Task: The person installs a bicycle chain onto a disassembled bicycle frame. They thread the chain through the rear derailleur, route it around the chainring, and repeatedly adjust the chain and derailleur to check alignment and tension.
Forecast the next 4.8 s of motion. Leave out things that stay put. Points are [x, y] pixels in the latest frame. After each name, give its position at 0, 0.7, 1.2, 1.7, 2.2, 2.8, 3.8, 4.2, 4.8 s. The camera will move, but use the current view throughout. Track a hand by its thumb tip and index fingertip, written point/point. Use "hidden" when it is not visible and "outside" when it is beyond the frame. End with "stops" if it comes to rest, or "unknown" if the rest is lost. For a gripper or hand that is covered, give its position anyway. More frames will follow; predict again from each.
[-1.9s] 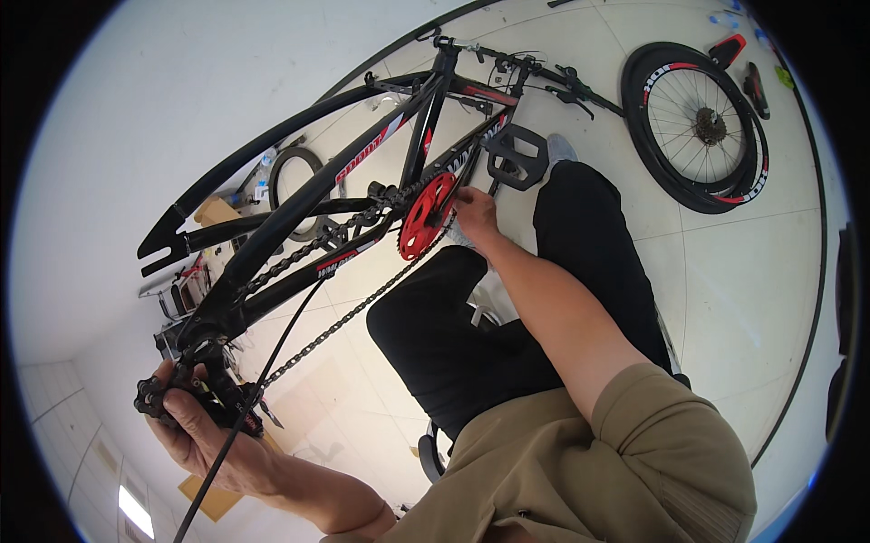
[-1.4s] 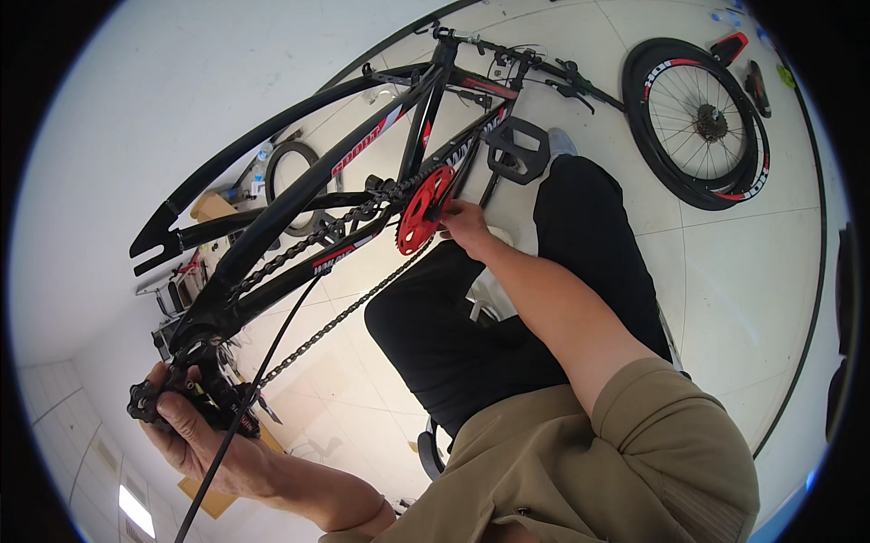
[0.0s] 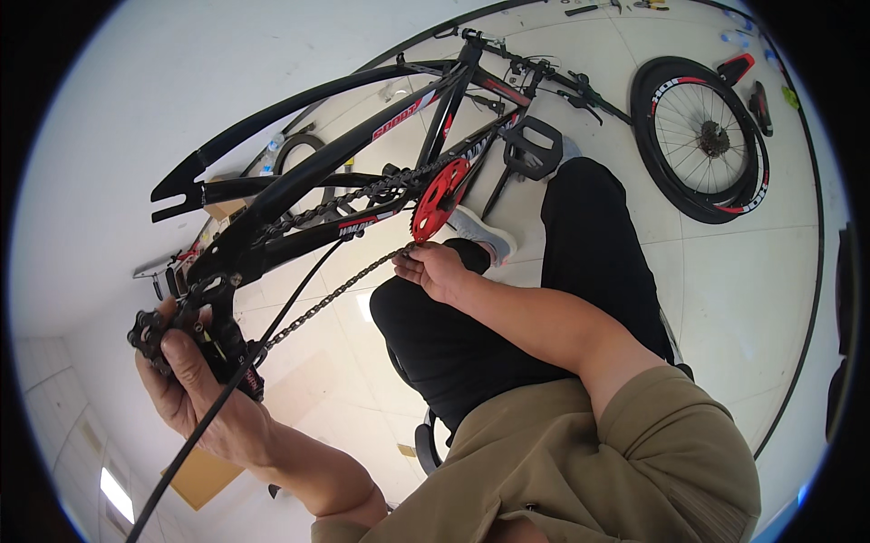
metal bicycle chain: [351, 282] [332, 296] [354, 291] [355, 283] [344, 289] [336, 303] [152, 328] [138, 317] [137, 319]
black rear derailleur: [217, 350] [225, 328] [228, 304] [231, 298] [224, 299] [216, 343] [220, 371] [230, 369] [233, 369]
left hand: [162, 337]/[164, 303] [178, 311]/[176, 276] [197, 290]/[194, 268] [195, 288]/[194, 261] [176, 289]/[196, 261] [130, 324]/[147, 292] [112, 335]/[122, 300] [138, 330]/[134, 312] [180, 338]/[164, 292]
right hand: [410, 249]/[406, 248] [398, 259]/[399, 257] [400, 258]/[399, 256] [400, 238]/[398, 236] [395, 210]/[390, 212] [397, 220]/[394, 225] [228, 117]/[215, 95] [188, 354]/[193, 321] [153, 334]/[179, 329]

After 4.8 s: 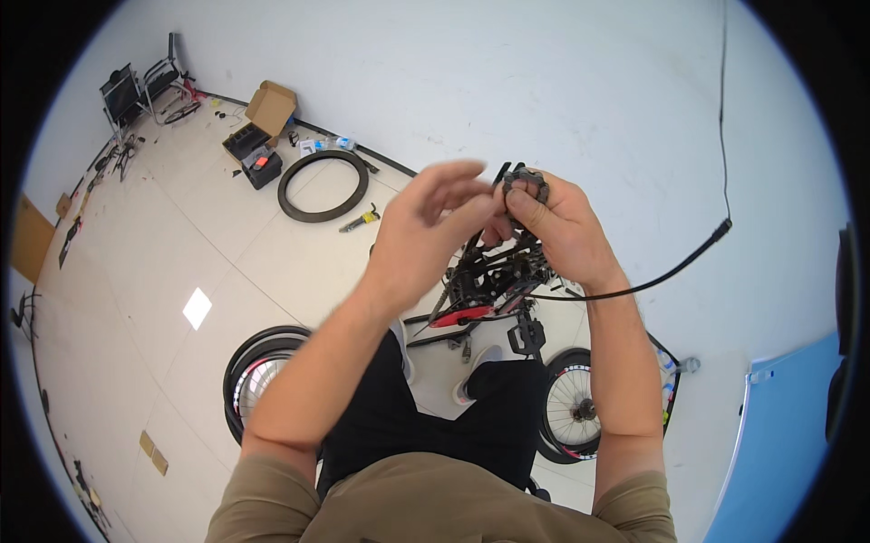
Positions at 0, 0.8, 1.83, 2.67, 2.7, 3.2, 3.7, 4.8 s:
metal bicycle chain: [523, 179] [502, 261] [488, 267] [498, 265] [501, 264] [497, 256] [497, 241] [528, 230]
black rear derailleur: [489, 265] [499, 281] [486, 282] [493, 283] [494, 282] [490, 278] [494, 272] [500, 261]
left hand: [484, 205]/[483, 175] [488, 307]/[483, 267] [479, 305]/[475, 282] [474, 306]/[471, 281] [472, 306]/[471, 281] [452, 303]/[456, 273] [497, 299]/[482, 244] [490, 293]/[486, 234]
right hand: [509, 191]/[494, 208] [513, 201]/[508, 219] [530, 218]/[522, 240] [567, 194]/[544, 223] [566, 194]/[543, 222] [550, 189]/[527, 219] [530, 188]/[512, 212] [563, 222]/[558, 210]

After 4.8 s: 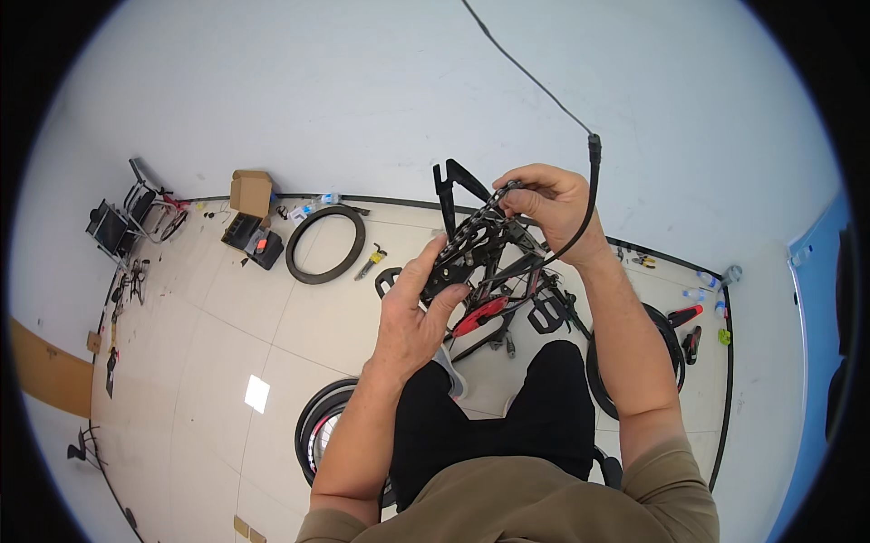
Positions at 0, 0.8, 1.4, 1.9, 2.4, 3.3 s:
metal bicycle chain: [476, 217] [462, 241] [459, 254] [463, 251] [451, 259] [451, 259]
black rear derailleur: [462, 255] [453, 273] [454, 277] stops
left hand: [466, 287]/[442, 237] [473, 293]/[435, 235] [473, 298]/[432, 267] [469, 296]/[432, 263] [435, 284]/[434, 266] [447, 243]/[455, 270]
right hand: [503, 195]/[496, 186] [477, 250]/[465, 232] [496, 253]/[475, 236] [494, 256]/[470, 238] [478, 245]/[474, 239] [482, 247]/[476, 242]

